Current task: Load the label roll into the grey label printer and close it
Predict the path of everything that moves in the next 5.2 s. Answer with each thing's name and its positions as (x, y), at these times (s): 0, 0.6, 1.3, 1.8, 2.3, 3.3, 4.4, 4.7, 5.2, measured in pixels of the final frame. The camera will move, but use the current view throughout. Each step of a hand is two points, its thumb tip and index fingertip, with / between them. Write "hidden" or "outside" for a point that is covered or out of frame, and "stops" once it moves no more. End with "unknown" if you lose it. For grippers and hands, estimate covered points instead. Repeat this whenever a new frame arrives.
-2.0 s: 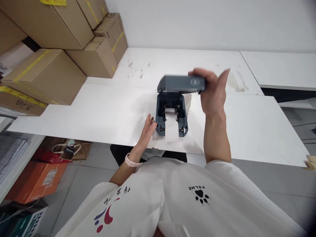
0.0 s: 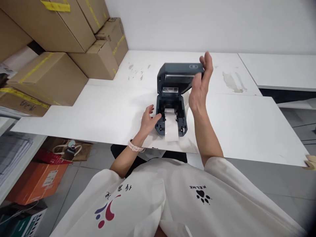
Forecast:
grey label printer with hinged lid: (174, 97) (172, 90) stops
large wide white label roll: (192, 88) (192, 88) (192, 88) (193, 88) (182, 92) (169, 108) stops
small narrow white label roll: (170, 111) (169, 110) (204, 102) (198, 103) stops
left hand: (160, 113)/(155, 106) (159, 113)/(158, 99) (159, 113)/(157, 99) (159, 114)/(155, 99) (158, 113)/(154, 99) (157, 113)/(157, 100) (159, 112)/(158, 101) (160, 111)/(157, 102) (166, 130)/(155, 118)
right hand: (197, 77)/(207, 51) (168, 109)/(166, 110) (201, 106)/(201, 100) (190, 95)/(192, 84) (179, 99)/(177, 90) (163, 136)/(162, 123) (159, 139)/(161, 122) (160, 141)/(161, 123) (209, 28)/(185, 33)

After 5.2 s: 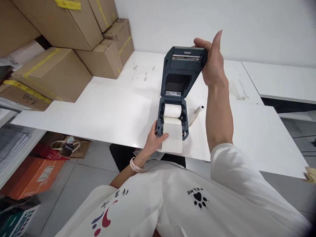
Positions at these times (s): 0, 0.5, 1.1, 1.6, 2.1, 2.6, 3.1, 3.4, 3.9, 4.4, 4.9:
grey label printer with hinged lid: (175, 93) (175, 113) (174, 115) (174, 114) (174, 115) (177, 98) (176, 93) stops
large wide white label roll: (173, 111) (173, 111) (173, 111) (173, 111) (173, 111) (173, 111) (173, 111) (171, 111) (206, 87) (194, 93) (194, 93)
small narrow white label roll: (201, 108) (201, 108) (201, 108) (201, 108) (201, 108) (201, 108) (201, 108) (201, 108) (201, 108) (201, 108) (183, 104)
left hand: (168, 132)/(157, 119) (168, 120)/(157, 108) (163, 136)/(158, 130) (162, 136)/(158, 147) (158, 132)/(157, 119) (161, 112)/(159, 104) (160, 115)/(160, 109) stops
right hand: (219, 35)/(194, 37) (186, 123)/(177, 114) (183, 127)/(176, 120) (176, 126)/(174, 123) (192, 133)/(192, 121) (198, 86)/(214, 62) (174, 98)/(173, 89) (168, 118)/(165, 105) (201, 91)/(205, 80) (204, 100)/(205, 92) (182, 110)/(176, 102)

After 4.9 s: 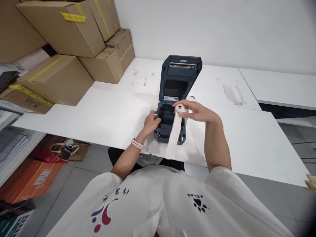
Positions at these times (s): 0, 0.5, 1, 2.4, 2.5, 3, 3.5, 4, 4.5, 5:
grey label printer with hinged lid: (174, 98) (174, 98) (174, 98) (173, 118) (172, 120) (171, 119) (171, 119) (174, 112) (173, 98) (173, 98)
small narrow white label roll: (180, 109) (167, 118) (168, 118) hidden hidden hidden hidden (169, 118) (169, 118) (191, 124)
left hand: (159, 120)/(158, 114) (162, 119)/(159, 113) (164, 118)/(161, 112) (154, 122)/(151, 116) (160, 123)/(154, 115) (162, 132)/(155, 122) (157, 138)/(159, 149) (160, 119)/(156, 111) (161, 118)/(158, 111) (158, 118)/(158, 110)
right hand: (178, 115)/(173, 107) (168, 124)/(165, 122) (165, 138)/(162, 132) (195, 111)/(179, 111) (180, 125)/(173, 120) (180, 126)/(173, 122) (174, 134)/(170, 128) (196, 110)/(206, 90) (172, 105)/(167, 103) (190, 129)/(184, 121)

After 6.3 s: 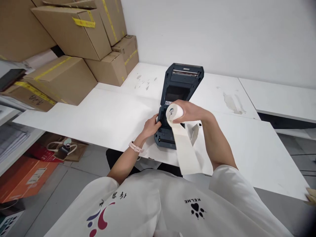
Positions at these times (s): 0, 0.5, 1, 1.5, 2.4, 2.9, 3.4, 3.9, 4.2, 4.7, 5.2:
grey label printer with hinged lid: (174, 102) (174, 102) (174, 102) (174, 102) (173, 124) (172, 124) (172, 125) (172, 124) (172, 125) (175, 117) (175, 104)
large wide white label roll: (175, 113) (168, 120) (170, 120) (171, 120) hidden hidden hidden hidden hidden (171, 120) (171, 120)
left hand: (159, 123)/(160, 115) (159, 123)/(160, 114) (161, 122)/(159, 118) (161, 121)/(160, 118) (151, 127)/(149, 119) (162, 132)/(159, 123) (157, 144)/(153, 140) (161, 151)/(154, 159) (153, 136)/(154, 126) (156, 118)/(159, 111) (160, 123)/(159, 115)
right hand: (174, 121)/(170, 107) (165, 126)/(163, 116) (163, 141)/(161, 132) (163, 142)/(161, 133) (202, 120)/(179, 119) (178, 134)/(190, 123) (178, 134)/(189, 124) (173, 129)/(188, 115) (182, 132)/(189, 122) (195, 120)/(203, 103) (190, 87)/(209, 67)

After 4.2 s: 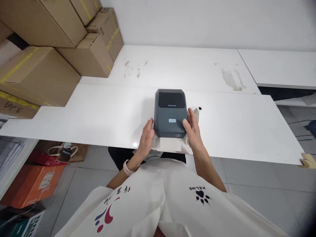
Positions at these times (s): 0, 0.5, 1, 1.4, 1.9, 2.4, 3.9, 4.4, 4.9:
grey label printer with hinged lid: (170, 113) (173, 105) (171, 90) (171, 90) (171, 90) (171, 90) (171, 90) (171, 90) (173, 99)
large wide white label roll: hidden (169, 109) (169, 109) (167, 108) (206, 77) (194, 88) stops
small narrow white label roll: (199, 109) (199, 109) (199, 109) (199, 109) (199, 109) (199, 109) (168, 113) stops
left hand: (152, 128)/(152, 118) (152, 109)/(155, 101) (158, 113)/(155, 105) (156, 113)/(156, 107) (156, 113)/(155, 106) (156, 113)/(156, 106) (163, 112)/(160, 104) (168, 125)/(155, 110) (162, 129)/(152, 115)
right hand: (183, 120)/(189, 107) (196, 106)/(203, 85) (187, 66)/(209, 36) (165, 115)/(162, 102) (204, 88)/(201, 68) (193, 94)/(196, 82) (169, 132)/(164, 125) (187, 110)/(182, 102) (217, 65)/(187, 67)

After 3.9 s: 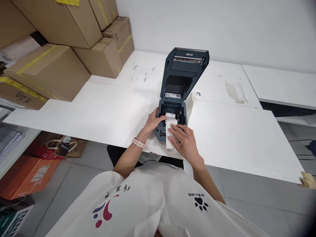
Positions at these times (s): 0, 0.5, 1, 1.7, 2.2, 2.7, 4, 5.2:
grey label printer with hinged lid: (175, 95) (175, 95) (176, 105) (174, 118) (174, 118) (175, 119) (177, 97) (177, 97)
large wide white label roll: (197, 95) (197, 95) (197, 95) (197, 95) (197, 95) (197, 95) (197, 95) (207, 96)
small narrow white label roll: (170, 117) (171, 117) (171, 117) hidden hidden hidden (170, 119) (200, 112)
left hand: (166, 116)/(163, 108) (170, 129)/(158, 114) (164, 132)/(155, 118) (167, 127)/(162, 116) (172, 146)/(168, 155) (150, 126)/(155, 122) (161, 118)/(157, 100) (162, 117)/(156, 101)
right hand: (170, 136)/(166, 129) (190, 116)/(186, 108) (222, 77)/(193, 76) (183, 127)/(176, 121) (180, 130)/(176, 125) (185, 136)/(184, 124) (167, 120)/(163, 119) (207, 86)/(201, 86)

